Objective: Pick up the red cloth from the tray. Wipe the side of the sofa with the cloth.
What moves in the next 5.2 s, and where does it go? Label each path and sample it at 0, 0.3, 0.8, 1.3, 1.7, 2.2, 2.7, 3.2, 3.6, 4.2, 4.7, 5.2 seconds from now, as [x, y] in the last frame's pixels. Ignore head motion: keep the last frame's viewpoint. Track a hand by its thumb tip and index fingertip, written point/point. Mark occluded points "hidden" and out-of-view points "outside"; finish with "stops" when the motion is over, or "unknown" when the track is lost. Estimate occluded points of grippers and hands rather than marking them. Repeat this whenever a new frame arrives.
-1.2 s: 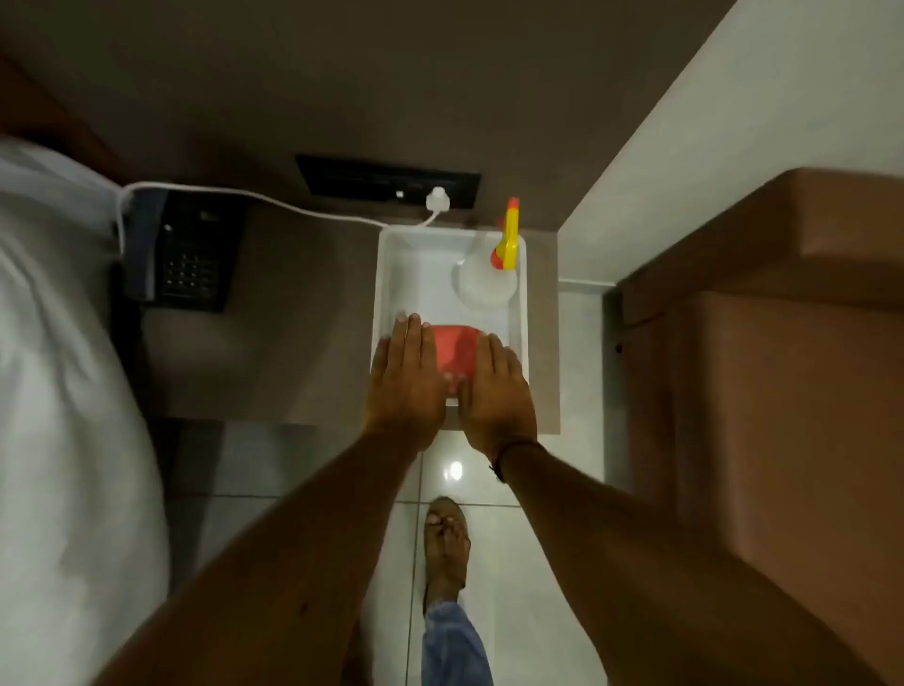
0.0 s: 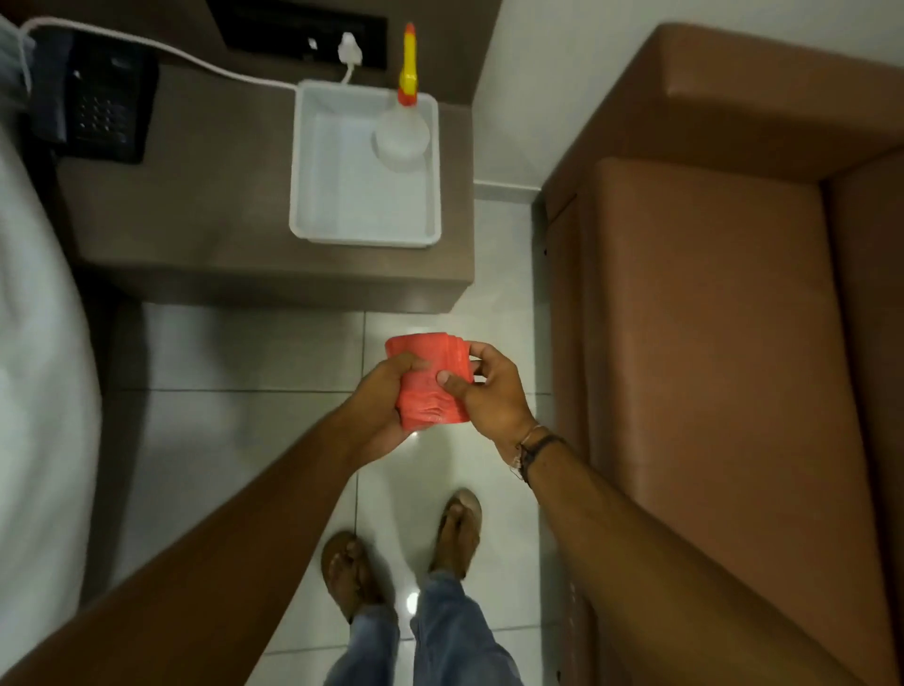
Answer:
red cloth: [429, 379] [505, 469] [527, 478] [567, 442] [564, 450] [560, 482] [563, 525] [576, 558] [573, 595] [571, 603] [575, 628] outside
left hand: [431, 367]/[437, 359] [504, 477]/[498, 456] [536, 472]/[521, 462] [575, 443]/[562, 425] [569, 453]/[561, 441] [563, 481]/[551, 468] [572, 522]/[566, 507] [581, 559]/[567, 532] [579, 597]/[568, 571] [578, 602]/[569, 573] [579, 627]/[576, 607] outside/[567, 653]
right hand: [439, 376]/[452, 350] [549, 470]/[562, 442] [613, 499]/[626, 450] [610, 496]/[625, 448] [611, 495]/[626, 448] [613, 514]/[631, 465] [617, 555]/[642, 507] [616, 578]/[640, 531] [618, 583]/[643, 540] [618, 623]/[640, 576] [620, 660]/[642, 613] [624, 667]/[650, 624]

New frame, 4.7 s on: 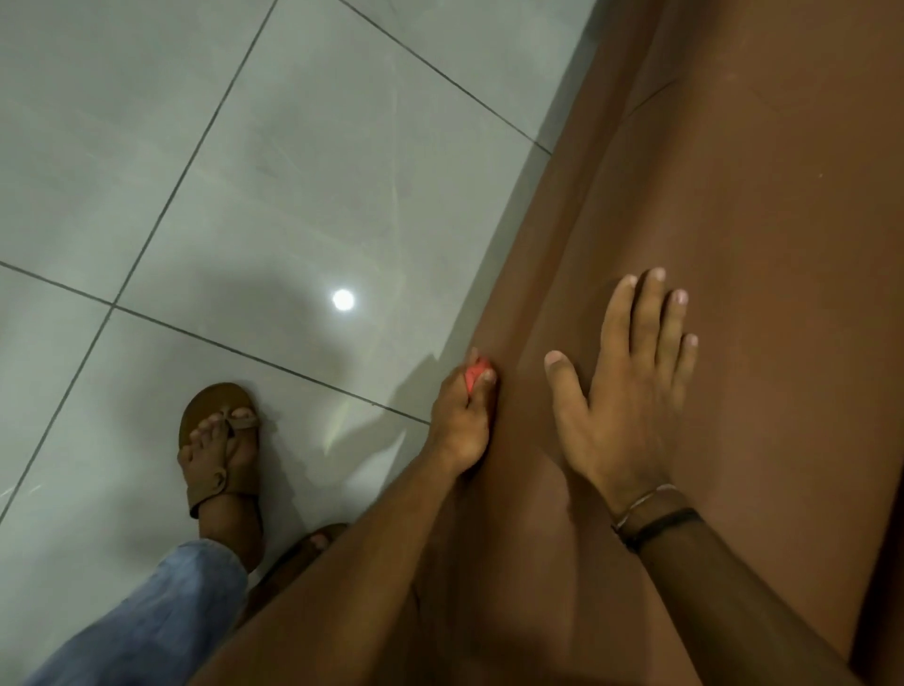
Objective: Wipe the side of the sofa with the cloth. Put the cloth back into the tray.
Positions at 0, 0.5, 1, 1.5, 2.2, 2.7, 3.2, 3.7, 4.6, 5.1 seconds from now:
red cloth: [476, 375] [444, 447] [464, 372] [483, 318] [543, 219] [553, 167] [581, 107] [583, 87] outside outside
left hand: [488, 361]/[484, 366] [454, 435]/[446, 416] [475, 367]/[473, 367] [503, 301]/[500, 315] [560, 198]/[549, 222] [575, 144]/[573, 179] [611, 72]/[593, 119] [584, 32]/[575, 101] unknown
right hand: [562, 351]/[641, 277] [563, 366]/[648, 298] [564, 371]/[646, 304] [580, 313]/[662, 248] [633, 201]/[698, 146] [659, 126]/[718, 65] [680, 80]/[736, 21] [693, 48]/outside outside outside

